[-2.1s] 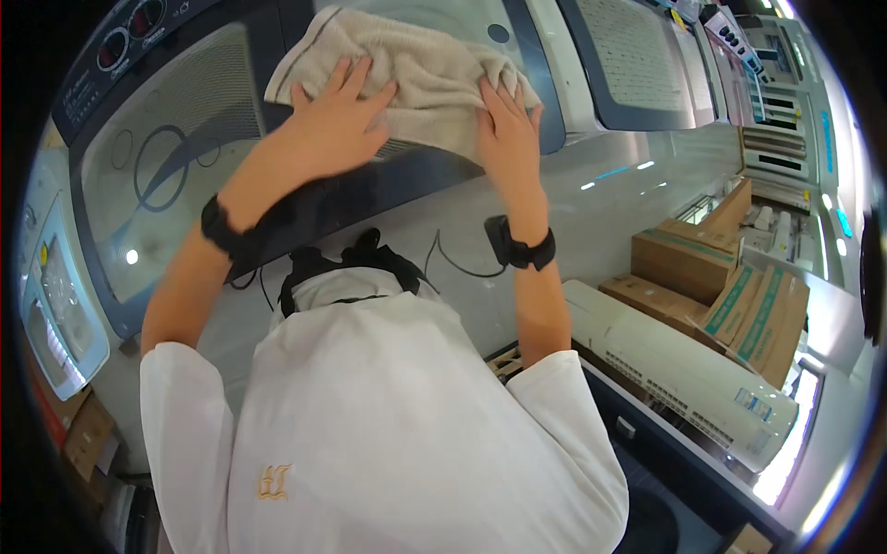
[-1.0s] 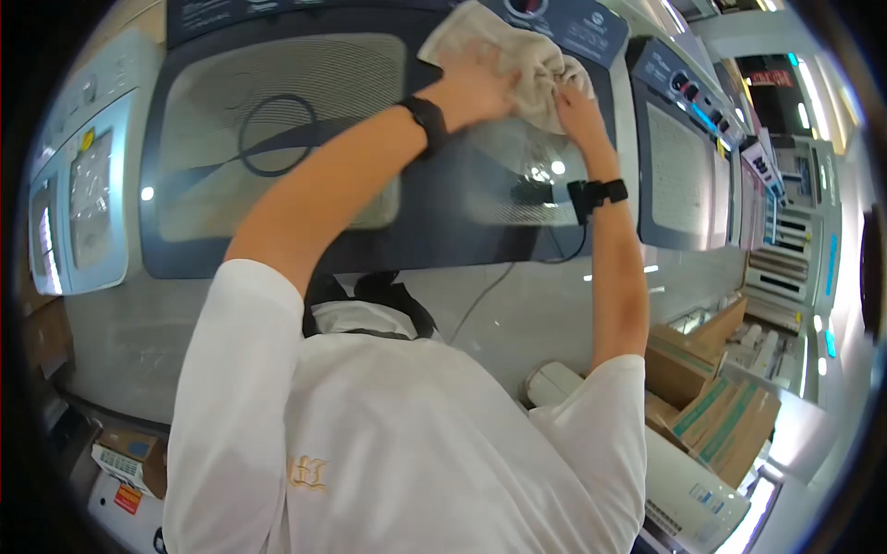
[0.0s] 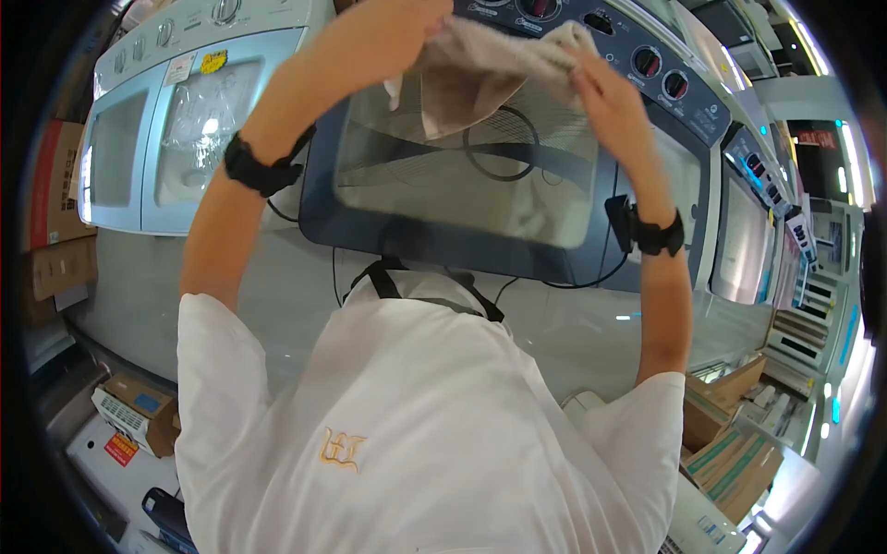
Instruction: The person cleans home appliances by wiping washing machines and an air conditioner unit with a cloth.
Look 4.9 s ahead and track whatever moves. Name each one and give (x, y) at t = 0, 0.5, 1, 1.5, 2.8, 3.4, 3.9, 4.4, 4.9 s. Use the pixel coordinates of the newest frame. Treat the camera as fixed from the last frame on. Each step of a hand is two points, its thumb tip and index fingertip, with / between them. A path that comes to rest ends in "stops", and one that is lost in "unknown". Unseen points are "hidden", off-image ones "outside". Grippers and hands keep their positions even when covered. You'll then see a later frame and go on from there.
beige towel: (485, 66) (433, 169) (438, 169) (419, 141) (423, 177) (581, 241) (653, 279) (690, 285) (732, 275)
left hand: (427, 38)/(428, 33) (385, 244)/(391, 210) (426, 225)/(435, 177) (412, 183)/(415, 142) (397, 222)/(427, 200) (547, 284)/(576, 268) (617, 300)/(644, 290) (664, 308)/(682, 294) (716, 294)/(730, 282)
right hand: (574, 84)/(564, 58) (530, 234)/(521, 209) (489, 227)/(488, 180) (464, 158)/(457, 136) (475, 247)/(471, 225) (604, 288)/(614, 272) (644, 313)/(654, 307) (677, 313)/(688, 306) (733, 305)/(742, 296)

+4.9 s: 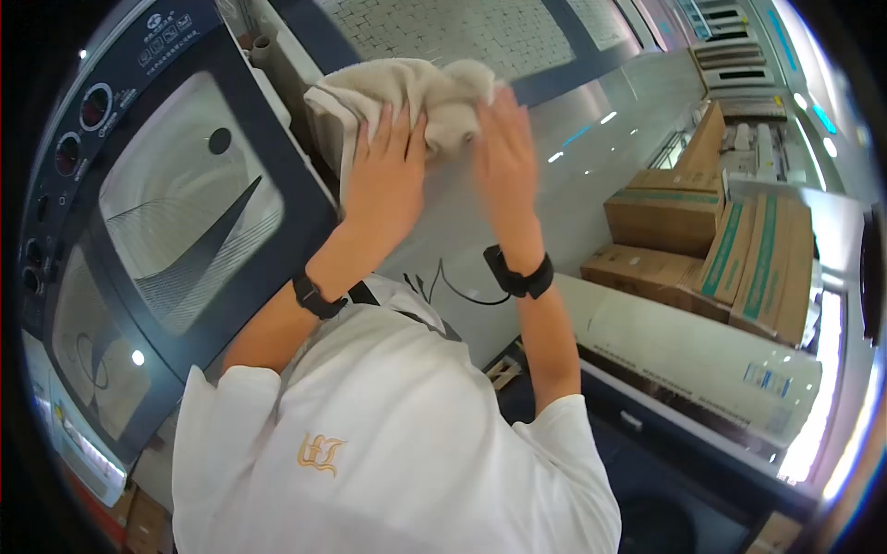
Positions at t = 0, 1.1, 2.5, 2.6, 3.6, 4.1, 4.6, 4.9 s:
beige towel: (402, 104) (484, 95) (406, 53) (390, 54) (431, 59) (445, 84) (479, 89) (488, 78)
left hand: (408, 163)/(416, 115) (482, 105)/(474, 70) (374, 81)/(379, 44) (371, 60)/(361, 32) (401, 77)/(408, 43) (421, 100)/(427, 67) (451, 91)/(459, 59) (480, 56)/(476, 28)
right hand: (475, 137)/(475, 107) (496, 74)/(482, 62) (451, 21)/(425, 10) (436, 12)/(420, 5) (491, 40)/(479, 34) (517, 78)/(503, 71) (535, 78)/(518, 70) (531, 49)/(525, 46)

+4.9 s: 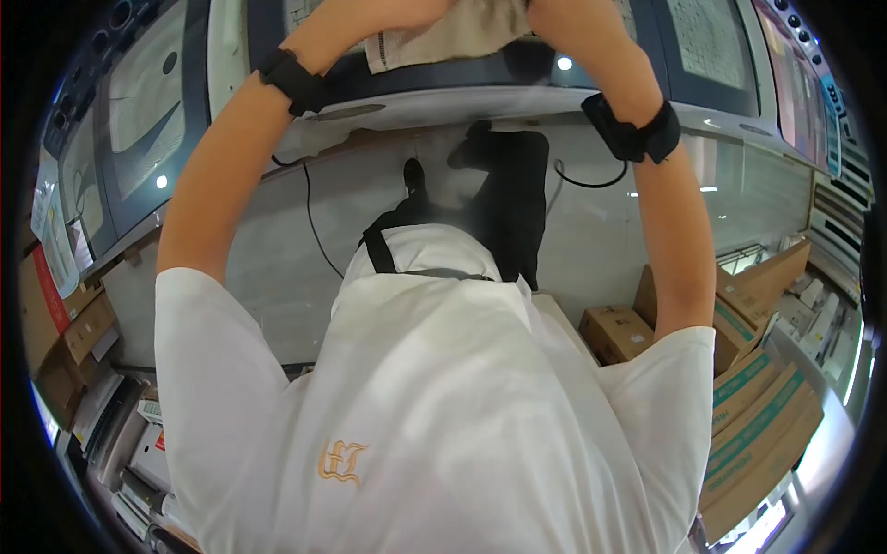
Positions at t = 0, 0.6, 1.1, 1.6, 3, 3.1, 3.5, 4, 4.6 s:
beige towel: (455, 30) (580, 20) (598, 26) outside (689, 55) (697, 52) (708, 74) (713, 73) (734, 73)
left hand: outside outside outside outside (682, 55)/(704, 48) (703, 45)/(713, 33) (695, 70)/(714, 68) (694, 70)/(712, 67) (718, 102)/(724, 81)
right hand: (535, 4)/(534, 1) (651, 19)/(642, 12) (665, 23)/(653, 14) outside (740, 87)/(725, 60) (744, 59)/(735, 45) (748, 106)/(742, 85) (728, 112)/(731, 98) (733, 117)/(741, 103)

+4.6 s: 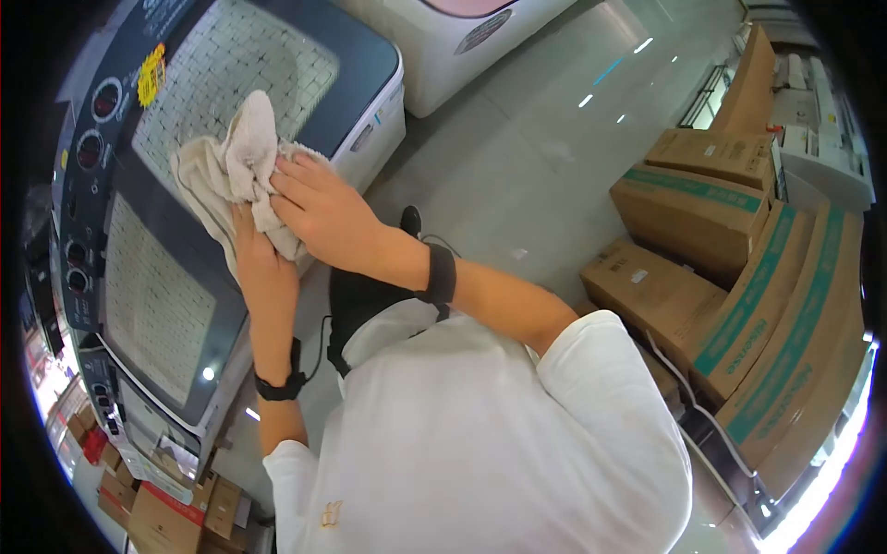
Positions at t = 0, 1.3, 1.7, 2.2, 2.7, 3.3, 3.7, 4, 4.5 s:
beige towel: (238, 180) outside outside outside outside outside outside outside outside
left hand: (274, 225)/(258, 185) outside outside outside outside outside outside outside outside
right hand: (292, 218)/(272, 199) outside outside outside outside outside outside outside outside

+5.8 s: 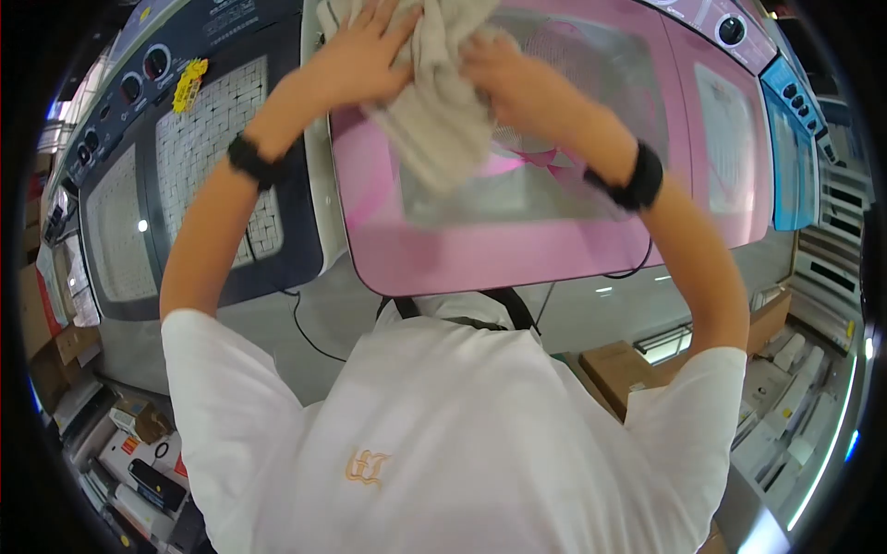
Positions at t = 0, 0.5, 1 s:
beige towel: (427, 80) (487, 76) (636, 147)
left hand: (403, 70)/(418, 12) (466, 77)/(491, 25) (611, 173)/(628, 124)
right hand: (495, 93)/(454, 66) (575, 90)/(547, 57) (680, 137)/(668, 111)

